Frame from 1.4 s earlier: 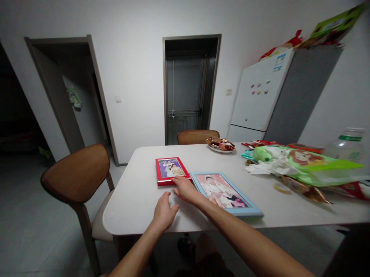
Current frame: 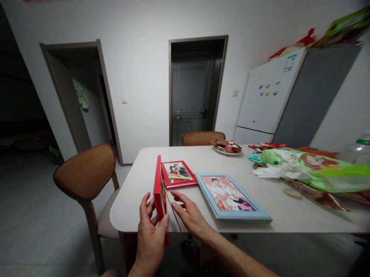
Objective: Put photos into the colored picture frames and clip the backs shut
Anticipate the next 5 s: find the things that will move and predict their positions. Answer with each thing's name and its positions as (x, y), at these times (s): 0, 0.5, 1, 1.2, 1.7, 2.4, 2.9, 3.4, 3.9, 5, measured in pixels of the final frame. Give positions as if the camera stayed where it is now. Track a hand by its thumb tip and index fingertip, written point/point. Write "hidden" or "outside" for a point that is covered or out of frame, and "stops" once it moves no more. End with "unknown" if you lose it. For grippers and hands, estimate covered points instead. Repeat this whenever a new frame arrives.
red picture frame: (160, 196) (147, 206) (167, 231) (176, 214) (169, 209) (174, 208) (174, 209) (174, 208) (174, 209) (177, 210)
brown backing board with stand: (165, 200) (149, 205) (170, 227) (177, 212) (168, 207) (174, 206) (174, 207) (174, 206) (174, 207) (176, 209)
left hand: (165, 211)/(150, 194) (139, 226)/(128, 212) (150, 254)/(148, 234) (168, 235)/(157, 216) (159, 236)/(153, 211) (165, 237)/(163, 233) stops
right hand: (173, 203)/(170, 192) (168, 229)/(165, 214) (180, 245)/(176, 226) (185, 223)/(182, 209) (176, 217)/(174, 209) (184, 199)/(181, 201) (186, 198)/(183, 199) (165, 206)/(163, 207) (165, 207)/(161, 206) (171, 194)/(174, 194)

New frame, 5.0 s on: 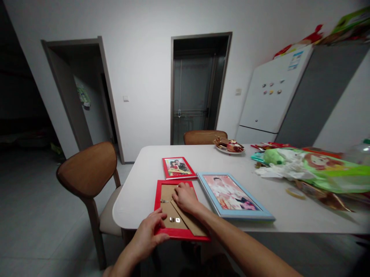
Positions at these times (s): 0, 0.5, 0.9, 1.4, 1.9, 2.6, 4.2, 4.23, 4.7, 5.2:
red picture frame: (179, 208) (178, 207) (178, 208) (178, 208) (183, 220) (179, 207) (183, 203) (183, 204) (183, 207) (182, 209)
brown backing board with stand: (178, 207) (177, 206) (176, 207) (176, 205) (170, 199) (140, 207) (130, 206) stops
purple wedding photo with cream paper insert: hidden hidden hidden hidden hidden (178, 206) (173, 193) (171, 193) (154, 207) (154, 208)
left hand: (167, 236)/(167, 230) (167, 236)/(167, 230) (168, 236)/(166, 231) (167, 237)/(167, 229) (164, 212)/(161, 199) (127, 208)/(126, 201) (176, 217)/(178, 200) (175, 216)/(177, 199) (140, 220)/(137, 210) (142, 223)/(140, 212)
right hand: (173, 192)/(176, 192) (173, 193)/(172, 195) (169, 195)/(167, 193) (179, 212)/(176, 201) (174, 202)/(170, 191) (196, 205)/(192, 195) (190, 192)/(189, 172) (190, 193)/(190, 173) (200, 204)/(192, 192) (197, 206)/(192, 198)

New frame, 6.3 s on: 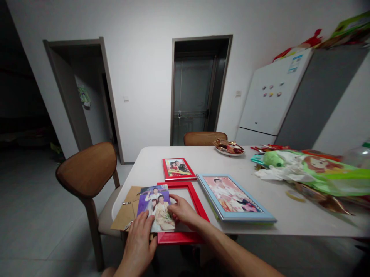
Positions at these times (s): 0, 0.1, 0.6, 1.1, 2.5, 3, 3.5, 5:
brown backing board with stand: (128, 207) (128, 207) (128, 207) (128, 207) (139, 209) (146, 203) (181, 207) (176, 203)
purple wedding photo with cream paper insert: (156, 209) (156, 209) (152, 188) (191, 196) (183, 207) (183, 207) hidden hidden
left hand: (151, 235)/(154, 217) (151, 234)/(155, 216) (143, 206)/(146, 196) (161, 206)/(155, 194) (131, 237)/(131, 212) (139, 223)/(139, 211) (173, 224)/(179, 224) (173, 237)/(172, 217)
right hand: (171, 210)/(165, 196) (170, 210)/(165, 195) (163, 191)/(162, 182) (197, 190)/(192, 184) (155, 215)/(156, 206) (160, 220)/(154, 209) (196, 223)/(188, 213) (183, 239)/(179, 229)

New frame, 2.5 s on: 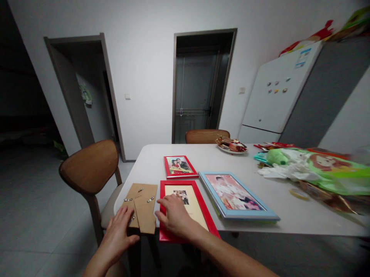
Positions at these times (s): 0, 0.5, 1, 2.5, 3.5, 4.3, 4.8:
red picture frame: (186, 209) (186, 209) (185, 206) (179, 203) (180, 207) (181, 208) (183, 212)
brown backing board with stand: (140, 206) (149, 200) (183, 204) (178, 200) (179, 204) (179, 208) (181, 211)
left hand: (134, 233)/(133, 209) (141, 220)/(141, 208) (174, 221)/(181, 221) (175, 234)/(174, 214) (172, 240)/(173, 216) (172, 244)/(173, 220) (170, 248)/(172, 223)
right hand: (157, 212)/(157, 203) (162, 217)/(156, 206) (198, 220)/(189, 210) (184, 236)/(181, 226) (170, 206)/(166, 207) (173, 190)/(173, 194) (175, 184)/(176, 181)

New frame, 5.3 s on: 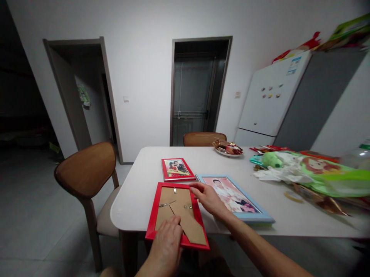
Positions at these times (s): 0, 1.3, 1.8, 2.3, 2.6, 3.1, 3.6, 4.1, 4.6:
red picture frame: (177, 214) (231, 193) stops
red picture frame: (177, 169) (177, 169) (178, 170) (177, 195) (176, 204) (165, 196) (174, 207) stops
brown backing board with stand: hidden hidden hidden hidden hidden (166, 196) (173, 204) (174, 202) (175, 206)
photo of couple in red dress and dark suit: (177, 168) (177, 168) (178, 168) (177, 194) (176, 201) hidden hidden hidden hidden
left hand: (177, 247)/(187, 231) (208, 213)/(200, 194) (175, 207)/(172, 193) (181, 225)/(177, 202) (185, 238)/(189, 218) (160, 200)/(150, 185) (162, 230)/(158, 214) (169, 237)/(169, 225) (169, 239)/(167, 215)
right hand: (192, 187)/(188, 186) (228, 180)/(224, 174) (174, 186)/(171, 177) (188, 198)/(182, 189) (193, 202)/(191, 191) (177, 200)/(173, 190) (180, 216)/(174, 207) (172, 214)/(170, 212) (161, 200)/(162, 201)

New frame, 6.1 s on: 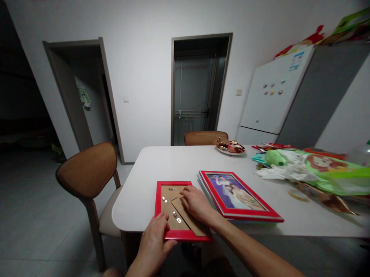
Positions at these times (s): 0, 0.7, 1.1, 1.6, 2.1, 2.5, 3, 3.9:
brown backing board with stand: (178, 208) (178, 206) (178, 205) (178, 205) (177, 197) (140, 199) (139, 210) (136, 212)
photo of couple in red dress and dark suit: hidden hidden hidden hidden (180, 207) (180, 207) (180, 207) (174, 193)
left hand: (171, 241)/(171, 223) (173, 242)/(173, 228) (171, 231)/(169, 212) (169, 229)/(168, 211) (167, 214)/(162, 199) (133, 202)/(134, 197) (126, 208)/(123, 201) (173, 212)/(178, 193)
right hand: (181, 197)/(181, 199) (183, 219)/(175, 200) (185, 211)/(178, 196) (186, 210)/(178, 198) (185, 201)/(178, 192) (178, 201)/(175, 191) (197, 202)/(194, 193) (186, 193)/(191, 176)

